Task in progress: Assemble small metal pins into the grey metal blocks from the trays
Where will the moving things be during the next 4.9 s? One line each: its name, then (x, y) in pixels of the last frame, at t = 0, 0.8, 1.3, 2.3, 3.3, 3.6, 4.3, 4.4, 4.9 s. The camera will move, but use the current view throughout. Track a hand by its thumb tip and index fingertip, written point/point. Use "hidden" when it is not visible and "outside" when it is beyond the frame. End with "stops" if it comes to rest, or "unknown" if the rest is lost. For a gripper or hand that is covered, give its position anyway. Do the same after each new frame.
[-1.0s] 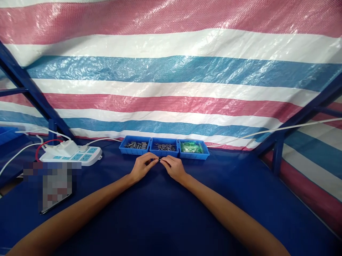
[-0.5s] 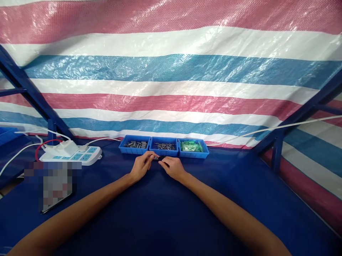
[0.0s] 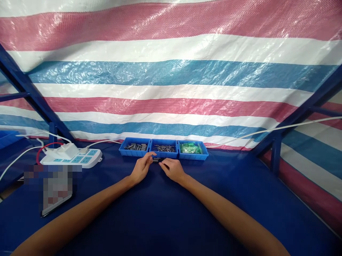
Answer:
left hand: (152, 158)/(156, 155) (153, 159)/(158, 155) (155, 160)/(159, 160) (157, 162)/(159, 162) (155, 159)/(158, 158) (155, 159)/(159, 158) (155, 160)/(157, 156) stops
right hand: (161, 163)/(162, 168) (161, 163)/(160, 164) (163, 163)/(158, 159) (165, 161)/(163, 165) (172, 152)/(169, 159) (171, 152)/(168, 158) (166, 161)/(165, 162) stops

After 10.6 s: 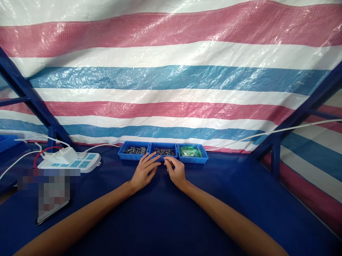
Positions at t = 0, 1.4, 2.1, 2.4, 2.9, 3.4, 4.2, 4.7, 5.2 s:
small grey metal block: (162, 163) (161, 163) (155, 164) stops
left hand: (156, 167)/(163, 164) (154, 167)/(160, 164) (151, 163)/(152, 157) stops
right hand: (167, 161)/(164, 159) (165, 163)/(160, 162) (163, 166)/(157, 163) (163, 166)/(157, 163) (161, 167)/(156, 164) (160, 168)/(156, 165) stops

